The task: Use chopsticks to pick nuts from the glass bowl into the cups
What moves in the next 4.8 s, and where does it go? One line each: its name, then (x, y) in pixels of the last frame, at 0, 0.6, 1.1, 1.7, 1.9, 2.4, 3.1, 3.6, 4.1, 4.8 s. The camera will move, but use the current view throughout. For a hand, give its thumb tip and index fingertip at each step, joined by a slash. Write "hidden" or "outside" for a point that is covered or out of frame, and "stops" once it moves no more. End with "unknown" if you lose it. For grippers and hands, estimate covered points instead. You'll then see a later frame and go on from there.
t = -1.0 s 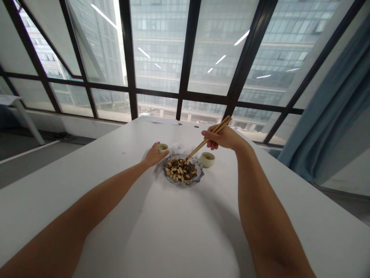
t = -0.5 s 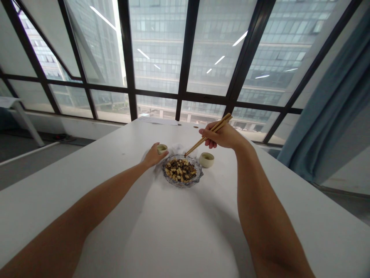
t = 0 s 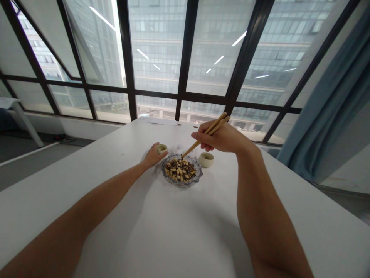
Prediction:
pair of wooden chopsticks: (205, 136) (211, 134) (211, 133) (212, 132) (211, 130) (200, 136) (199, 144) (202, 148) (199, 151) (194, 151)
small translucent white cup: (175, 149) (175, 149) (175, 149) (177, 148) (179, 143) (181, 144) (175, 149) stops
left hand: (167, 152)/(160, 143) (166, 155)/(161, 144) (167, 151)/(159, 144) (179, 151)/(178, 139) (178, 150)/(181, 137) (182, 150)/(181, 136) (167, 148)/(163, 141) (164, 151)/(156, 144) stops
right hand: (189, 137)/(201, 144) (200, 127)/(208, 135) (201, 127)/(208, 135) (203, 126)/(209, 133) (202, 123)/(208, 131) (192, 133)/(197, 138) (190, 138)/(197, 145) (191, 146)/(201, 150) (190, 151)/(199, 154) (183, 152)/(195, 156)

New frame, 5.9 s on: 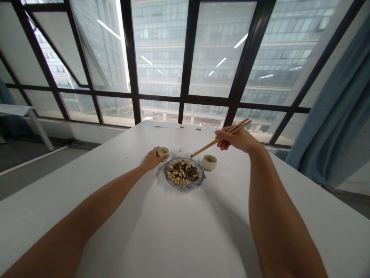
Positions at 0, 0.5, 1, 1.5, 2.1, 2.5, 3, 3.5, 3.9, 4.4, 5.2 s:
pair of wooden chopsticks: (221, 138) (219, 136) (211, 140) (209, 141) (210, 146) (211, 146) (207, 151) (204, 152) (203, 152) (201, 151) (217, 157)
right hand: (211, 132)/(217, 140) (204, 133)/(214, 140) (198, 137)/(207, 143) (198, 140)/(206, 146) (197, 146)/(209, 151) (198, 145)/(210, 151) (196, 151)/(207, 155) (193, 153)/(204, 156) (192, 153)/(203, 156) (191, 154)/(201, 156) (209, 149)/(213, 159)

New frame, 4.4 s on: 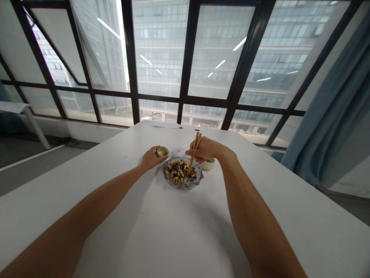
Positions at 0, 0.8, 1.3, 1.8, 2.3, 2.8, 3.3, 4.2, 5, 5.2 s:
pair of wooden chopsticks: (194, 153) (208, 159) (216, 174) (218, 176) (216, 176) (216, 177) (216, 177) (217, 180) (207, 196) (208, 196)
right hand: (185, 155)/(194, 158) (201, 152)/(205, 160) (218, 168)/(215, 173) (220, 167)/(217, 175) (217, 169)/(215, 175) (217, 169)/(214, 175) (216, 170)/(214, 176) (213, 174)/(210, 179) (202, 194)/(197, 192) (201, 194)/(197, 192)

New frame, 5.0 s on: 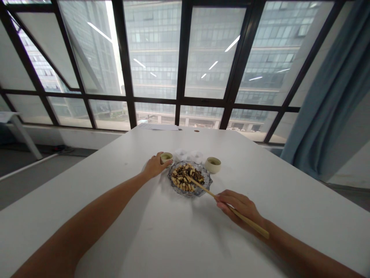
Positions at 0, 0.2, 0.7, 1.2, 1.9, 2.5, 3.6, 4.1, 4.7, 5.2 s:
pair of wooden chopsticks: (227, 206) (227, 206) (227, 206) (227, 205) (231, 186) (235, 184) (243, 174) (241, 178) (239, 176) (222, 171)
left hand: (171, 161)/(164, 154) (171, 161)/(164, 154) (171, 161)/(164, 154) (170, 161)/(164, 154) (171, 163)/(164, 154) (168, 164)/(167, 151) (199, 159)/(196, 145) (199, 161)/(203, 146) (185, 160)/(185, 146) (184, 158)/(193, 145)
right hand: (220, 204)/(214, 202) (220, 205)/(214, 201) (220, 204)/(214, 202) (219, 203)/(213, 201) (227, 179)/(223, 184) (233, 174)/(227, 179) (242, 168)/(237, 171) (235, 172)/(231, 174) (236, 171)/(231, 174) (217, 168)/(213, 170)

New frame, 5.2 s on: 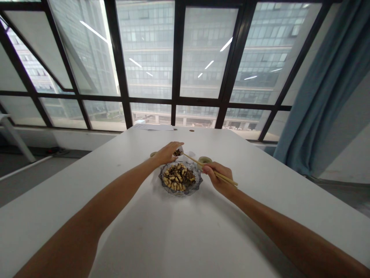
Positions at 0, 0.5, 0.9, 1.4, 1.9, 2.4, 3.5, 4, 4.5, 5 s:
pair of wooden chopsticks: (210, 169) (242, 170) (250, 181) (242, 182) (244, 182) (210, 178) (208, 177) (211, 173) (220, 176) (221, 185)
left hand: (177, 158)/(185, 144) (191, 157)/(186, 146) (208, 170)/(210, 155) (206, 170)/(209, 159) (185, 151)/(185, 144) (162, 159)/(155, 151) stops
right hand: (205, 166)/(202, 168) (237, 165)/(234, 167) (243, 174)/(239, 177) (234, 179)/(232, 181) (236, 173)/(229, 179) (200, 175)/(204, 183) (199, 174)/(202, 180) (201, 167)/(204, 176) (213, 168)/(212, 177) (212, 177)/(211, 184)

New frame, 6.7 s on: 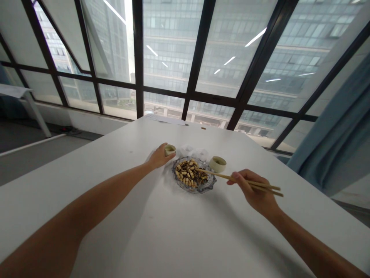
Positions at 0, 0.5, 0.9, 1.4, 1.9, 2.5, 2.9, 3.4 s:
pair of wooden chopsticks: (240, 181) (239, 183) (239, 188) (240, 186) (243, 182) (237, 173) (223, 159) (224, 171)
left hand: (174, 154)/(168, 144) (173, 159)/(173, 145) (174, 159)/(172, 145) (174, 153)/(166, 144) (191, 152)/(186, 140) (190, 154)/(192, 139) (190, 154)/(190, 140) (183, 151)/(179, 142)
right hand: (231, 173)/(229, 182) (242, 176)/(236, 181) (236, 182)/(231, 187) (240, 179)/(233, 186) (246, 174)/(239, 180) (237, 166)/(231, 172) (221, 153)/(218, 162) (219, 164)/(220, 175)

